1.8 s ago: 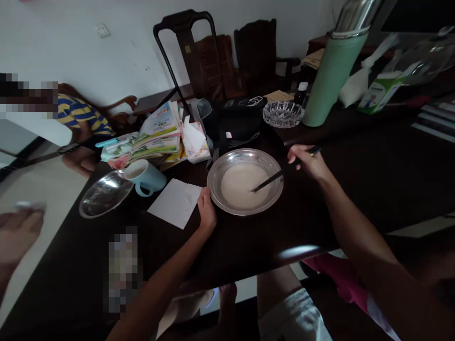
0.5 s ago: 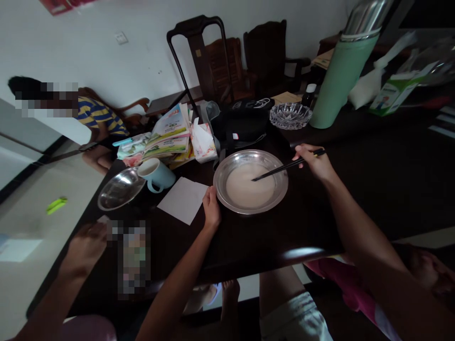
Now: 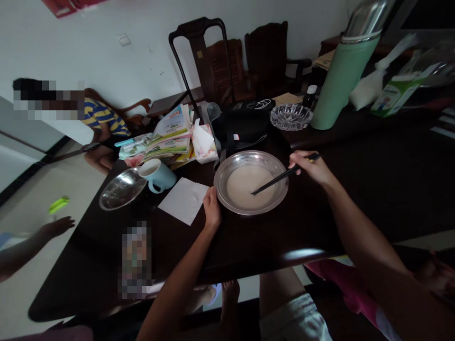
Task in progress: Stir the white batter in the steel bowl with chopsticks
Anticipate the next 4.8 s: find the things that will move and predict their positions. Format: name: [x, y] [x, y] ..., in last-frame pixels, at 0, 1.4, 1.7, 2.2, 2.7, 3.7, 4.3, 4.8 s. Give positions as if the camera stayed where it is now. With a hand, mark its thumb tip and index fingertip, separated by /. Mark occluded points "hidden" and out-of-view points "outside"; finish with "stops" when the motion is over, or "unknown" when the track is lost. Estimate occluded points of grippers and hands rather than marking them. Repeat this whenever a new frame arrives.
black chopsticks: [285, 174] [291, 170] [294, 166] [279, 174] [291, 163] [283, 167] [278, 173] [289, 165]
right hand: [290, 154]/[290, 167] [296, 146]/[294, 163] [298, 144]/[296, 161] [287, 157]/[286, 168] [296, 146]/[294, 161] [288, 153]/[288, 164] [285, 158]/[286, 167] [294, 148]/[294, 162]

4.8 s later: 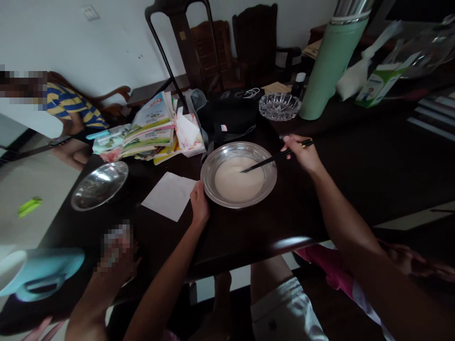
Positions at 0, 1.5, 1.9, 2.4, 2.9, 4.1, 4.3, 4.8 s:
black chopsticks: [277, 157] [281, 159] [279, 159] [264, 156] [274, 152] [274, 163] [265, 159] [273, 166]
steel bowl of white batter: [239, 175] [238, 176] [238, 175] [237, 173] [238, 175] [242, 189] stops
left hand: [202, 180]/[203, 194] [201, 180]/[204, 194] [202, 179]/[202, 193] [201, 180]/[200, 194] [202, 179]/[202, 194] [212, 209]/[216, 227] [210, 206]/[216, 224] [210, 206]/[216, 222]
right hand: [282, 139]/[281, 153] [287, 134]/[284, 152] [286, 129]/[283, 149] [273, 132]/[273, 148] [282, 126]/[281, 145] [279, 130]/[281, 150] [275, 132]/[276, 150] [277, 132]/[280, 152]

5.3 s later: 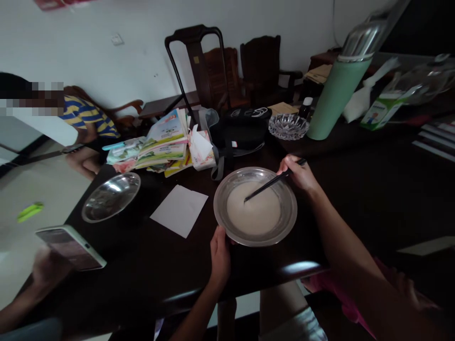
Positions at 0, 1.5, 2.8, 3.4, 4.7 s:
black chopsticks: [274, 180] [273, 186] [272, 184] [283, 188] [281, 176]

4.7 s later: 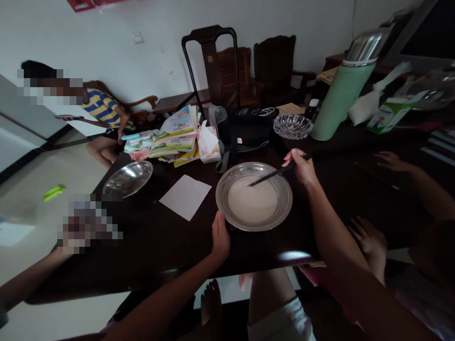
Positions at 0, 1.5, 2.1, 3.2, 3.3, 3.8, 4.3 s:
black chopsticks: [279, 171] [276, 173] [277, 183] [284, 180] [274, 179] [286, 172] [280, 181]

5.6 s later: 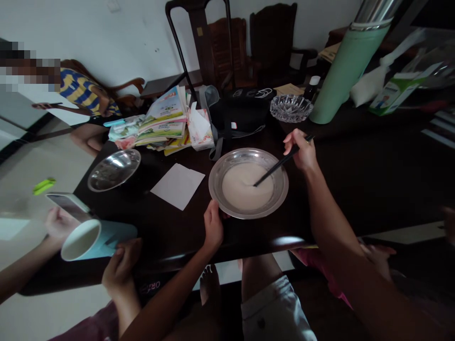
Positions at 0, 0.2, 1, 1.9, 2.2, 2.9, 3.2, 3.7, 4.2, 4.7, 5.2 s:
black chopsticks: [282, 162] [269, 162] [278, 158] [269, 165] [276, 166] [285, 159] [278, 155] [284, 161] [271, 165] [276, 155] [288, 160]
right hand: [294, 128]/[282, 144] [281, 136]/[273, 147] [290, 130]/[280, 144] [281, 134]/[273, 147] [284, 133]/[275, 148] [298, 126]/[286, 142] [290, 129]/[283, 143] [294, 128]/[283, 145] [282, 135]/[272, 146] [289, 130]/[279, 143] [297, 127]/[285, 143]

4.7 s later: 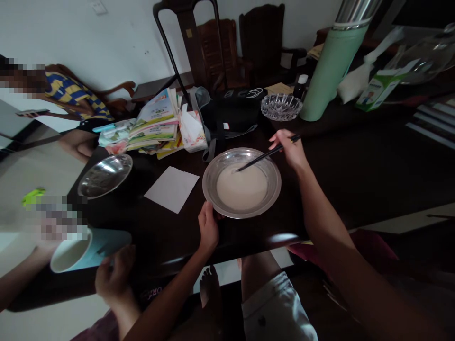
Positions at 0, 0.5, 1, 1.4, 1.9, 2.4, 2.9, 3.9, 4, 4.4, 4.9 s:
black chopsticks: [268, 154] [279, 159] [262, 164] [265, 163] [271, 154] [273, 164] [260, 163] [273, 160] [262, 164] [264, 162] [266, 155]
right hand: [279, 129]/[270, 142] [286, 126]/[276, 142] [271, 135]/[265, 148] [274, 133]/[267, 145] [282, 127]/[273, 140] [278, 129]/[269, 143] [270, 135]/[263, 147] [282, 125]/[273, 144] [270, 133]/[264, 148] [272, 133]/[266, 146] [278, 129]/[270, 141]

